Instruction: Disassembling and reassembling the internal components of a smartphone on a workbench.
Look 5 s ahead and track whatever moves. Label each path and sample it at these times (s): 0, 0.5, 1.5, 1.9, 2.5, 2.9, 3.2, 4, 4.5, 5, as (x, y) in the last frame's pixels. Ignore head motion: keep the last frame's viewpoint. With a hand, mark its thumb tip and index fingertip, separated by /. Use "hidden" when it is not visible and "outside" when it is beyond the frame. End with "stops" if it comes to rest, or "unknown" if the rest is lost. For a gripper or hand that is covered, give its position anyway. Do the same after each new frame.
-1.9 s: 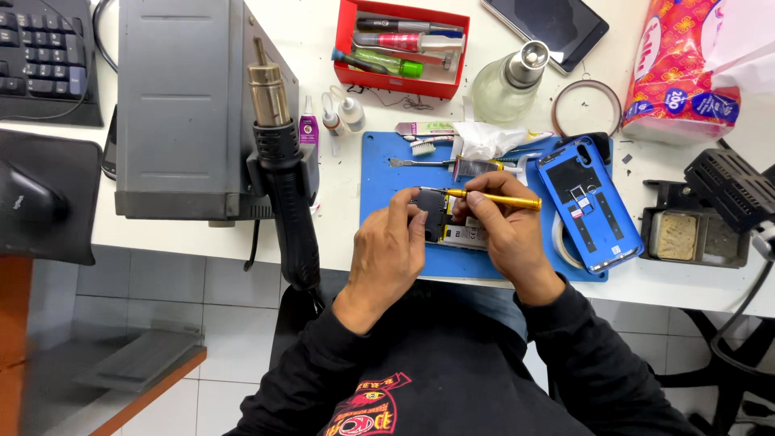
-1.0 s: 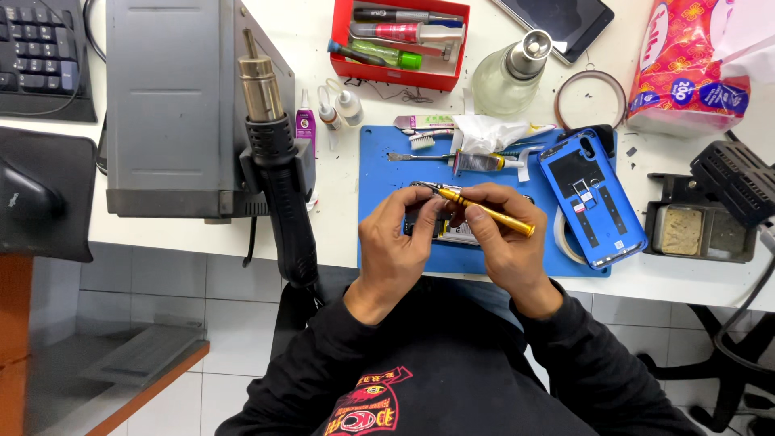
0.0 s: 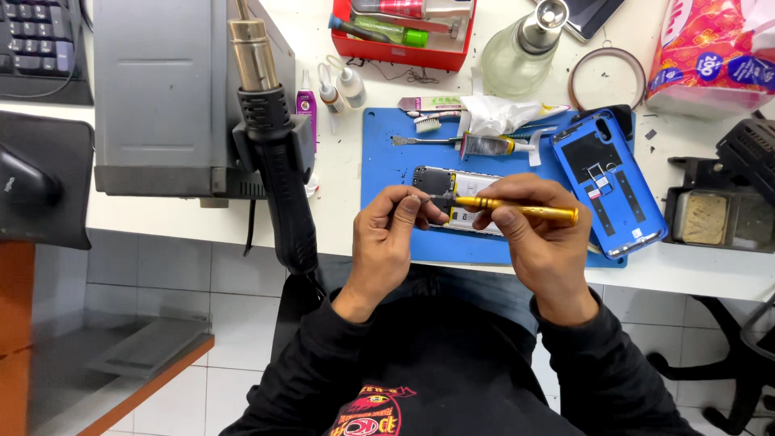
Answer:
gold precision screwdriver: (509, 207) (505, 204) (507, 200) (524, 170) (499, 161) (493, 160) (482, 159) (493, 155) (518, 154) (522, 154)
left hand: (414, 195)/(429, 203) (418, 214)/(434, 219) (425, 210)/(436, 214) (427, 208)/(439, 193) (420, 211)/(437, 188) (419, 210)/(438, 188) (420, 209)/(437, 188) (446, 202)/(433, 190) (444, 202)/(431, 136) (442, 199)/(422, 142)
right hand: (499, 210)/(504, 191) (491, 207)/(544, 163) (487, 205)/(551, 154) (506, 170)/(561, 135) (478, 166)/(522, 121) (470, 167)/(510, 120) (462, 171)/(475, 128) (477, 165)/(494, 118) (505, 156)/(553, 109) (506, 156)/(553, 108)

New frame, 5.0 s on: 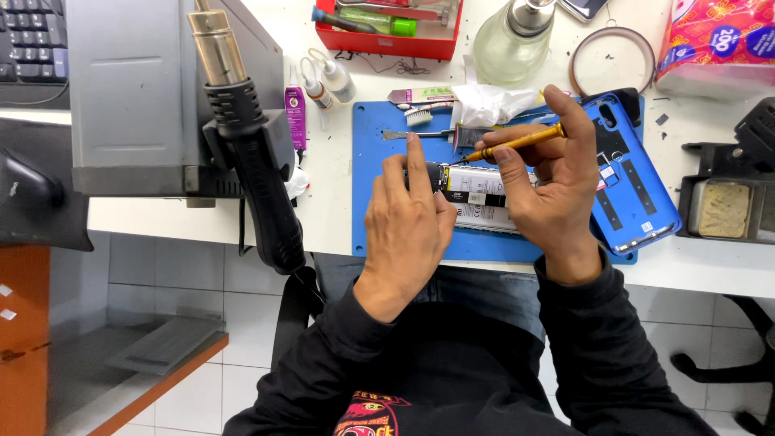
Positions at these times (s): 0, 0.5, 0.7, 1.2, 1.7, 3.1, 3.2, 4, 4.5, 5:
gold precision screwdriver: (513, 144) (512, 144) (508, 144) (490, 149) (473, 160) (453, 148) (455, 147) (456, 150) (491, 142) (495, 144)
left hand: (436, 195)/(412, 136) (440, 196)/(425, 165) (434, 193)/(426, 169) (433, 202)/(425, 168) (433, 200)/(424, 169) (424, 206)/(426, 174) (423, 205)/(425, 174) (425, 205)/(427, 171) (425, 206)/(424, 179) (427, 180)/(433, 168)
right hand: (498, 147)/(544, 93) (497, 148)/(540, 95) (493, 147)/(538, 95) (474, 156)/(506, 104) (462, 166)/(474, 128) (452, 162)/(442, 122) (444, 158)/(446, 119) (460, 158)/(443, 124) (475, 149)/(517, 86) (477, 149)/(522, 88)

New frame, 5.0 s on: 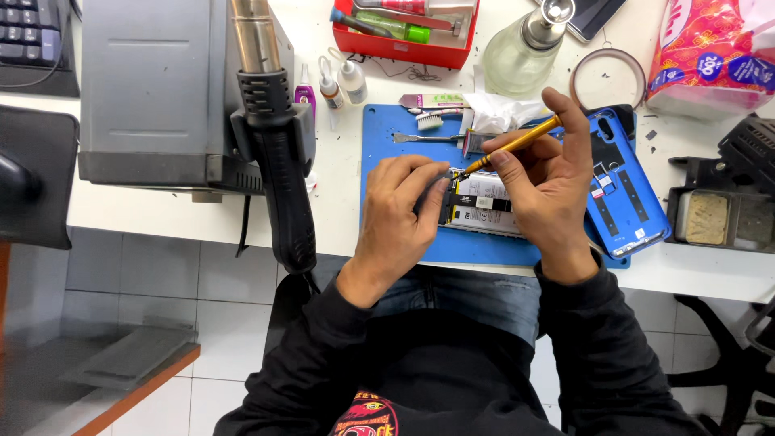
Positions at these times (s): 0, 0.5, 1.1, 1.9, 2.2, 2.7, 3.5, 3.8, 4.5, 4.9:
gold precision screwdriver: (511, 147) (510, 147) (516, 149) (527, 151) (524, 151) (523, 152) (523, 155) (540, 153) (545, 154) (547, 157)
left hand: (442, 180)/(448, 169) (455, 174)/(459, 181) (458, 169)/(457, 180) (450, 162)/(454, 166) (460, 166)/(462, 174) (465, 166)/(462, 179) (461, 166)/(462, 175) (450, 160)/(459, 170) (456, 159)/(461, 179) (456, 158)/(462, 175)
right hand: (492, 151)/(541, 94) (489, 155)/(538, 97) (494, 154)/(549, 100) (512, 153)/(578, 106) (506, 155)/(565, 106) (504, 156)/(562, 107) (504, 158)/(562, 109) (526, 153)/(598, 106) (533, 154)/(603, 119) (534, 156)/(608, 125)

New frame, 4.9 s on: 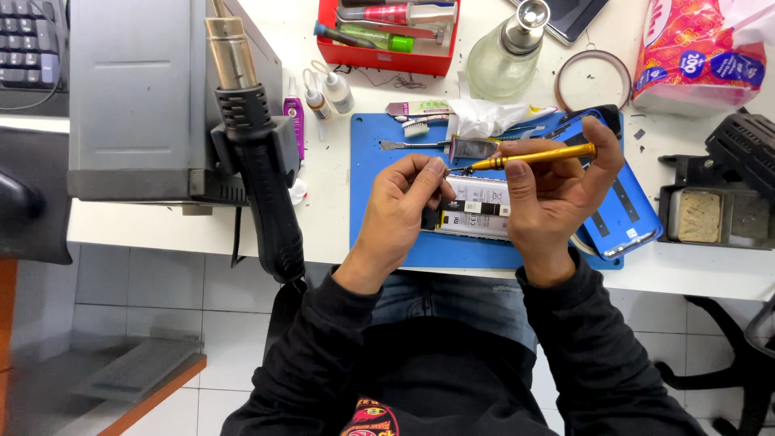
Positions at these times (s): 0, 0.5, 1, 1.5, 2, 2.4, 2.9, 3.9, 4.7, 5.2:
gold precision screwdriver: (527, 159) (527, 161) (528, 160) (529, 160) (528, 160) (529, 162) (502, 166) (469, 188) (447, 196) (446, 195)
left hand: (440, 162)/(447, 179) (441, 164)/(446, 183) (441, 166)/(449, 183) (443, 167)/(450, 185) (442, 169)/(450, 184) (443, 170)/(452, 181) (410, 185)/(414, 174) (423, 208)/(432, 192) (421, 215)/(433, 194) (425, 214)/(433, 193)
right hand: (515, 158)/(585, 125) (514, 160)/(585, 126) (515, 160)/(588, 126) (515, 160)/(588, 125) (514, 160)/(588, 125) (515, 161)/(588, 126) (485, 169)/(537, 124) (453, 196)/(468, 150) (438, 205)/(430, 164) (442, 204)/(429, 170)

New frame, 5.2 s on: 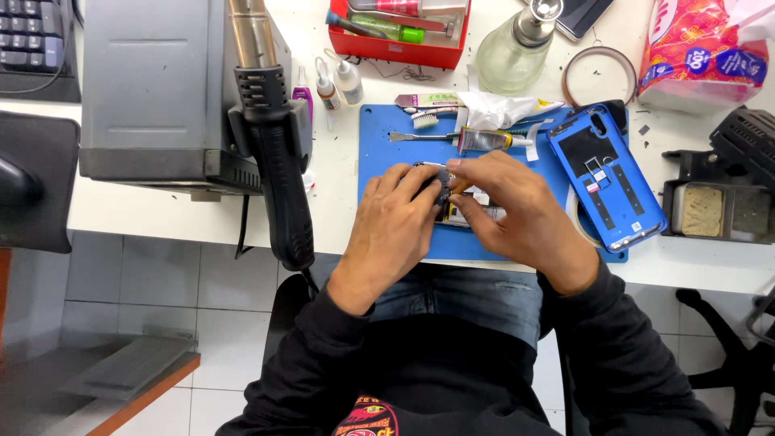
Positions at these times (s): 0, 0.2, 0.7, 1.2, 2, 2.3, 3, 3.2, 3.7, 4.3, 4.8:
gold precision screwdriver: (458, 187) (459, 187) (457, 186) (456, 186) (497, 149) (487, 149) (462, 153) (476, 139) (506, 145) (512, 148) (524, 141)
left hand: (432, 208)/(441, 187) (433, 208)/(440, 187) (431, 210)/(439, 188) (433, 212)/(440, 188) (433, 211)/(438, 186) (433, 212)/(438, 187) (434, 213)/(439, 188) (436, 210)/(439, 187) (448, 176)/(454, 172) (452, 175)/(453, 186) (443, 172)/(440, 176)
right hand: (452, 196)/(442, 160) (453, 195)/(445, 157) (451, 196)/(446, 153) (449, 197)/(443, 156) (483, 160)/(520, 103) (473, 158)/(499, 105) (453, 160)/(448, 129) (462, 148)/(475, 94) (488, 155)/(540, 88) (496, 155)/(544, 94) (510, 143)/(561, 89)

